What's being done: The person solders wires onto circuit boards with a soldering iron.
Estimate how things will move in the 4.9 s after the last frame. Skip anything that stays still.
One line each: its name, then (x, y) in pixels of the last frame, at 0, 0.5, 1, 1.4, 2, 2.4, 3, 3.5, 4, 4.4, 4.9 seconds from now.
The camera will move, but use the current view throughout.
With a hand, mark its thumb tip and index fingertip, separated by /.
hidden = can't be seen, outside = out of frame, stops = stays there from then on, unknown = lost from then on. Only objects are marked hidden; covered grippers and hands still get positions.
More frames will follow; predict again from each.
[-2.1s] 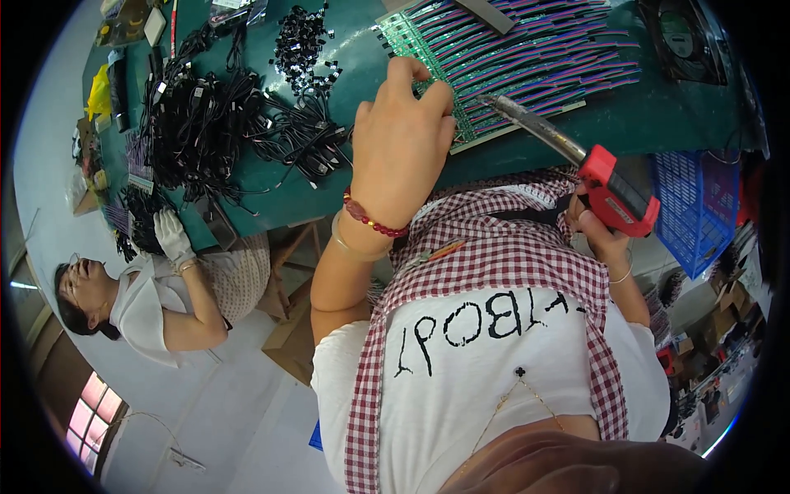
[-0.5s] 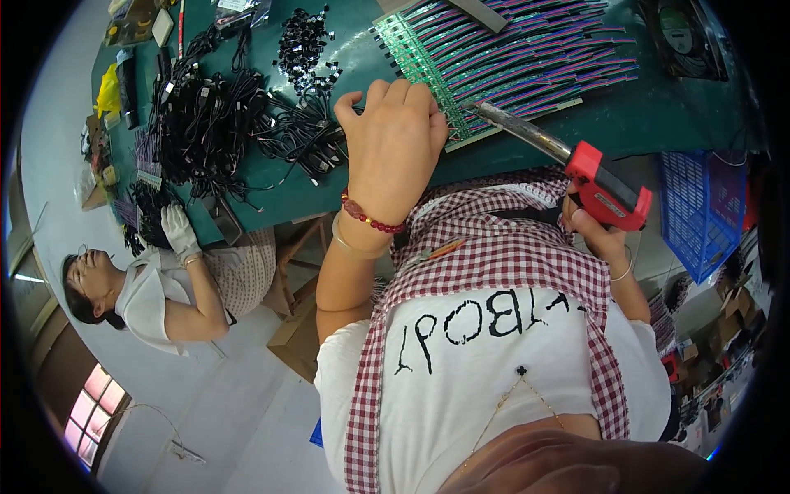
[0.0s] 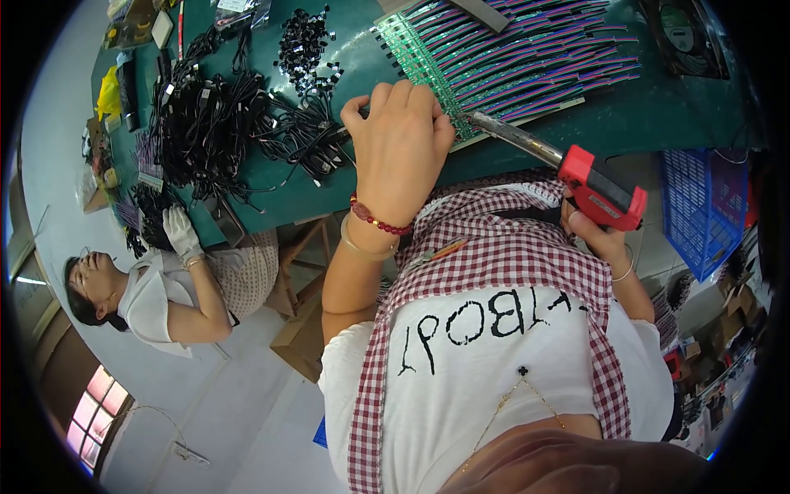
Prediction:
red soldering gun: (583, 177) (579, 179) (582, 182) (581, 180) (576, 181) (581, 184) (600, 178) (616, 158) (656, 135) (654, 110) (645, 100)
black USB cable: (349, 130) (349, 130) (347, 130) (346, 131) (347, 133) (347, 130) (347, 129) (344, 131) (348, 149) (364, 147) (364, 147)
black USB cable: hidden hidden hidden hidden hidden hidden hidden hidden hidden (302, 135) (304, 156)
left hand: (436, 117)/(429, 115) (437, 114)/(430, 114) (436, 113)/(429, 113) (440, 115)/(429, 113) (439, 116)/(430, 115) (439, 115)/(430, 114) (436, 117)/(430, 115) (436, 113)/(430, 110) (448, 117)/(438, 111) (316, 150)/(307, 146) (310, 151)/(293, 159)
right hand: (568, 222)/(567, 190) (563, 222)/(564, 194) (567, 220)/(570, 185) (568, 221)/(571, 189) (566, 220)/(566, 200) (563, 226)/(565, 198) (577, 218)/(578, 182) (590, 200)/(588, 161) (627, 174)/(620, 136) (629, 162)/(621, 122) (624, 153)/(611, 113)

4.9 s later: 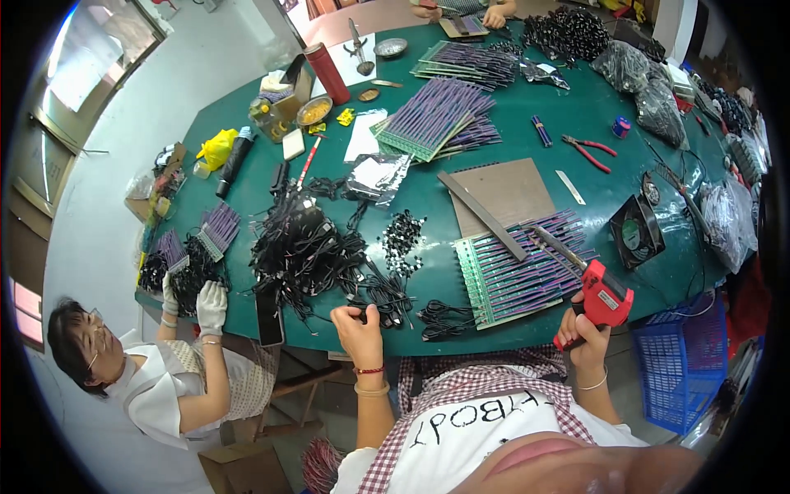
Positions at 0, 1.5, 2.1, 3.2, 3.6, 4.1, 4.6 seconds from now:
red soldering gun: (596, 284) (531, 269) (536, 268) (527, 256) (537, 257) (564, 301) (565, 339)
black USB cable: (367, 310) (490, 311) (501, 315) (474, 308) (464, 307) (468, 307) (475, 301)
left hand: (373, 309)/(358, 308) (496, 312)/(492, 306) (500, 317)/(497, 312) (488, 301)/(485, 301) (479, 300)/(477, 298) (469, 302)/(470, 296) (472, 301)/(470, 297)
right hand: (583, 317)/(578, 299) (510, 308)/(514, 293) (511, 308)/(519, 284) (503, 295)/(505, 285) (512, 293)/(514, 286) (548, 334)/(548, 314) (552, 367)/(555, 348)

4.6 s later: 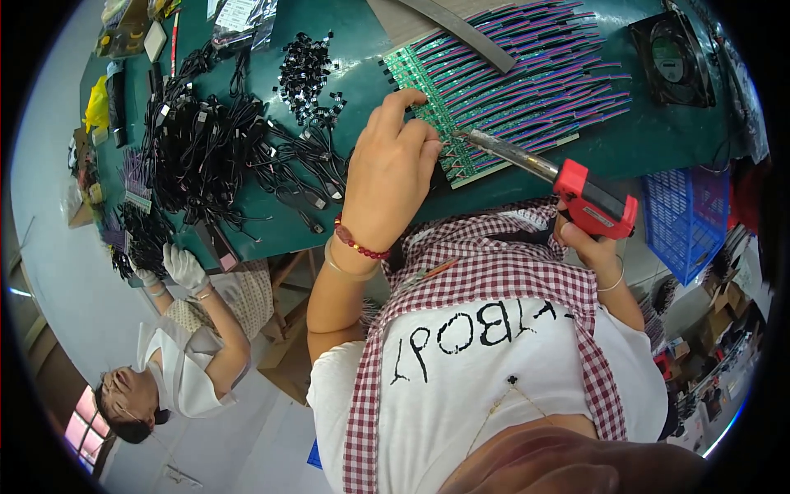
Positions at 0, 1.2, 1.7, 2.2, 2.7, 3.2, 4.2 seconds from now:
red soldering gun: (576, 188) (568, 197) (567, 196) (579, 198) (576, 200) (571, 202) (603, 189)
black USB cable: (437, 143) hidden hidden hidden (344, 139) (349, 118) (347, 119)
right hand: (561, 228)/(564, 197) (555, 233)/(557, 208) (552, 236)/(556, 205) (559, 235)/(561, 202) (559, 239)/(561, 205) (553, 241)/(558, 212) (575, 228)/(580, 192)

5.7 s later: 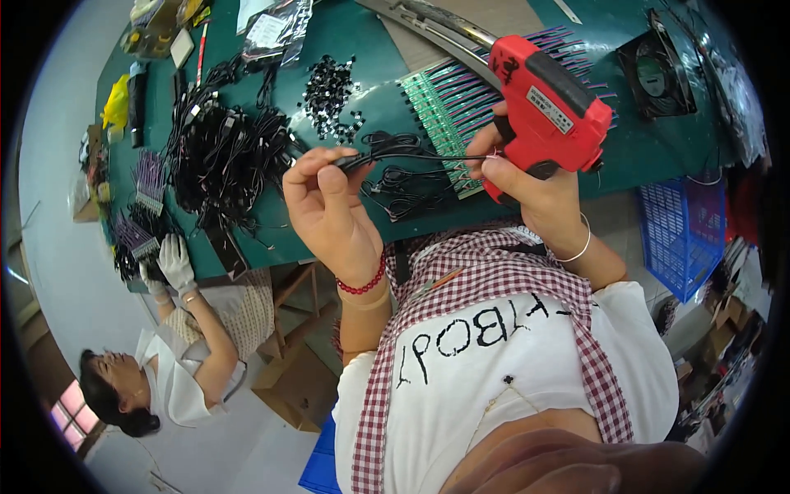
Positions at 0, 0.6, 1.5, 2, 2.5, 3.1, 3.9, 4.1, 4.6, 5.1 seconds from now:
red soldering gun: (531, 93) (535, 92) (550, 131) (602, 146) (566, 189) (563, 192) (564, 195) (562, 194) (561, 201) (567, 200)
black USB cable: (377, 157) (412, 182) (502, 198) (426, 162) (441, 155) hidden hidden hidden hidden hidden
left hand: (329, 169)/(321, 159) (390, 176)/(389, 166) (497, 203)/(493, 195) (430, 155)/(428, 148) (437, 146)/(432, 143) (436, 144)/(431, 144) (438, 143)/(431, 141) stops
right hand: (493, 162)/(491, 119) (506, 156)/(508, 117) (516, 191)/(519, 180) (569, 181)/(565, 146) (560, 227)/(550, 200) (554, 234)/(550, 205) (552, 236)/(547, 213) (551, 235)/(547, 214) (546, 241)/(546, 218) (550, 241)/(548, 210)

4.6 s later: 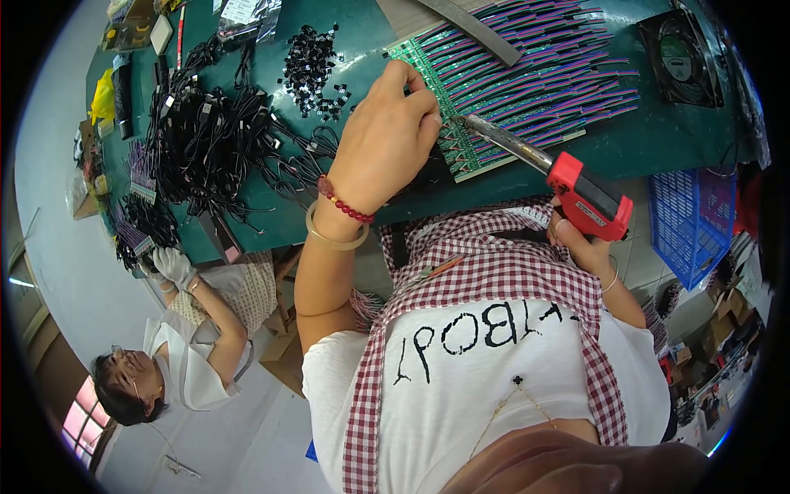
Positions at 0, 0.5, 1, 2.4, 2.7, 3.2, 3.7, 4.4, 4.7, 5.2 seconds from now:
red soldering gun: (571, 183) (578, 184) (592, 171) (601, 169) (588, 178) (624, 163) (624, 163) (577, 184) (569, 186) (587, 187)
left hand: (434, 116)/(425, 112) (436, 115)/(427, 111) (434, 118)/(425, 112) (434, 128)/(427, 126) (435, 132)/(435, 127) (442, 125)/(444, 123) (438, 129)/(429, 121) stops
right hand: (553, 226)/(555, 200) (557, 228)/(557, 192) (569, 217)/(562, 181) (582, 215)/(572, 178) (574, 224)/(567, 188) (602, 206)/(593, 169) (603, 206)/(593, 170) (563, 231)/(558, 197) (557, 231)/(555, 202) (568, 230)/(565, 191)

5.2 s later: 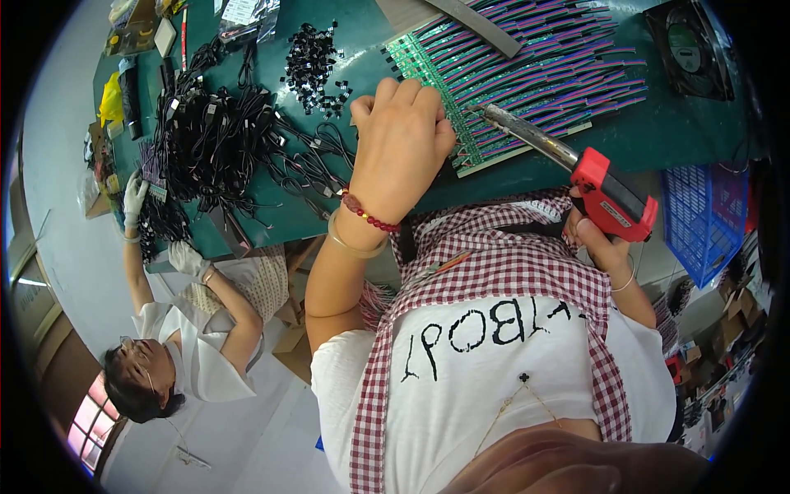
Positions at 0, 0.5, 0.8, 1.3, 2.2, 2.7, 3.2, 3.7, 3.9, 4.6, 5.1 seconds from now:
red soldering gun: (595, 182) (626, 165) (649, 143) (671, 86) (512, 23) (607, 99) (588, 157) (586, 165) (597, 165) (587, 171) (587, 172)
black USB cable: (331, 140) (331, 140) (332, 144) (341, 146) (412, 139) (421, 122) (417, 117) (416, 114) (418, 111) hidden hidden
left hand: (440, 122)/(434, 118) (425, 132)/(424, 121) (329, 155)/(315, 148) (345, 155)/(344, 148) (440, 118)/(431, 109) (427, 113)/(422, 110) (425, 109)/(419, 107) (426, 105)/(419, 100) (427, 104)/(420, 99) (431, 108)/(419, 104) (431, 107)/(418, 107)
right hand: (576, 225)/(573, 185) (601, 208)/(594, 169) (624, 185)/(613, 147) (649, 138)/(623, 87) (471, 104)/(476, 60) (574, 152)/(572, 110) (571, 204)/(571, 175) (567, 209)/(569, 181) (573, 213)/(577, 176) (566, 219)/(569, 183) (565, 219)/(569, 184)

